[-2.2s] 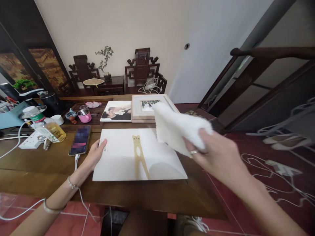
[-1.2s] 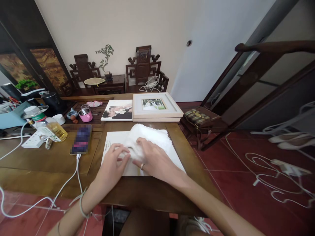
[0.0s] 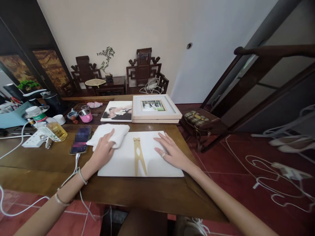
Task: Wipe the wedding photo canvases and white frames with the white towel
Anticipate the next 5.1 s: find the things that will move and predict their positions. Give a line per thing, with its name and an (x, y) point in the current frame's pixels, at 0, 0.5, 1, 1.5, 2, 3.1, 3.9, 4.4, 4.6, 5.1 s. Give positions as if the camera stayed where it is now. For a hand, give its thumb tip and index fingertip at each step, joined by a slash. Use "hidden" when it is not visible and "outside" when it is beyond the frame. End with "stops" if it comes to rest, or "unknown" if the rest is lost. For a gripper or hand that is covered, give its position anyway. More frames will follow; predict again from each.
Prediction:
white towel: (108, 136) (109, 132) (110, 138) (110, 141) (112, 132) (113, 143) (111, 155) (113, 139) (109, 159) (127, 131)
left hand: (111, 145)/(114, 148) (120, 142)/(122, 141) (117, 153)/(120, 156) (121, 154)/(122, 157) (123, 137)/(125, 139) (119, 158)/(122, 160) (114, 172)/(116, 177) (121, 151)/(120, 156) (114, 175)/(114, 183) (139, 135)/(136, 137)
right hand: (156, 149)/(154, 140) (157, 151)/(153, 142) (155, 155)/(153, 144) (154, 150)/(152, 141) (154, 150)/(152, 141) (154, 152)/(151, 141) (155, 151)/(151, 141) (159, 149)/(155, 139) stops

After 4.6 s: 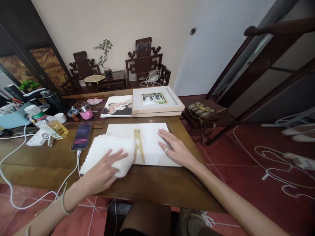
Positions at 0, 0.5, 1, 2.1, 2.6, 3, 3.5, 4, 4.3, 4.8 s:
white towel: (109, 154) (127, 126) (138, 159) (141, 138) (137, 149) (154, 124) (139, 150) (137, 127) (138, 161) (121, 125)
left hand: (115, 170)/(115, 177) (138, 130)/(136, 132) (153, 178)/(153, 176) (157, 153)/(158, 151) (156, 165)/(155, 163) (160, 131)/(161, 133) (148, 163)/(150, 162) (148, 138)/(150, 137) (153, 180)/(152, 175) (134, 132)/(134, 133)
right hand: (159, 142)/(155, 133) (159, 142)/(156, 133) (162, 140)/(155, 133) (168, 133)/(162, 128) (162, 140)/(156, 136) stops

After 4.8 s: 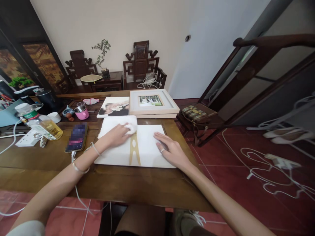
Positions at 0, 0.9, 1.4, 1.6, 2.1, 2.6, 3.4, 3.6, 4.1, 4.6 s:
white towel: (118, 127) (110, 131) (107, 146) (108, 129) (102, 154) (111, 131) (116, 127) (125, 126) (128, 154) (131, 140)
left hand: (130, 134)/(131, 135) (120, 143)/(118, 146) (112, 162)/(108, 169) (119, 137)/(110, 143) (104, 173)/(101, 182) (124, 142)/(120, 146) (131, 136)/(125, 139) (139, 135)/(137, 136) (142, 174)/(141, 172) (147, 157)/(146, 154)

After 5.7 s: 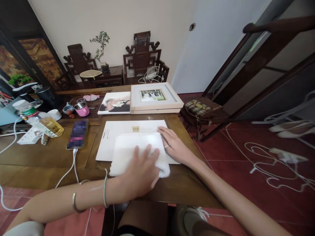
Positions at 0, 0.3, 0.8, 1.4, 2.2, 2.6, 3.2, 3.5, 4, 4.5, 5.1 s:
white towel: (139, 153) (135, 133) (142, 143) (132, 159) (132, 123) (137, 157) (135, 141) (136, 151) (117, 124) (108, 157) (111, 128)
left hand: (157, 175)/(154, 169) (151, 148)/(150, 146) (160, 163)/(156, 161) (151, 175)/(148, 174) (140, 131)/(145, 134) (151, 174)/(153, 171) (152, 159)/(151, 155) (154, 171)/(151, 165) (133, 129)/(131, 131) (122, 179)/(119, 180) (121, 141)/(115, 145)

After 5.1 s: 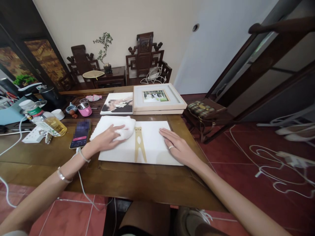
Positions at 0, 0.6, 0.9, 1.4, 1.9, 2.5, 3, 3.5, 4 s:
white towel: (114, 128) (111, 134) (113, 126) (112, 145) (113, 136) (118, 126) (131, 132) (131, 135) (140, 151)
left hand: (124, 141)/(118, 145) (123, 145)/(117, 149) (123, 136)/(118, 140) (121, 162)/(119, 165) (124, 151)/(123, 152) (132, 137)/(129, 138) (145, 149)/(143, 148) (148, 150)/(146, 149) (157, 168)/(154, 165)

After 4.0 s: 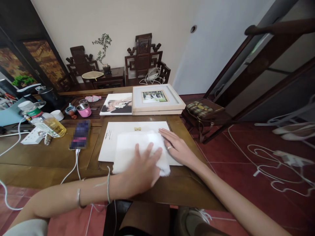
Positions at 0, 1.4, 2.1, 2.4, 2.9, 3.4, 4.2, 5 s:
white towel: (140, 152) (140, 134) (140, 125) (140, 155) (136, 127) (139, 149) (136, 147) (126, 146)
left hand: (156, 168)/(153, 165) (146, 149)/(151, 149) (144, 135)/(151, 138) (149, 174)/(155, 171) (142, 137)/(150, 138) (146, 165)/(153, 164) (150, 164)/(150, 162) (138, 164)/(140, 167)

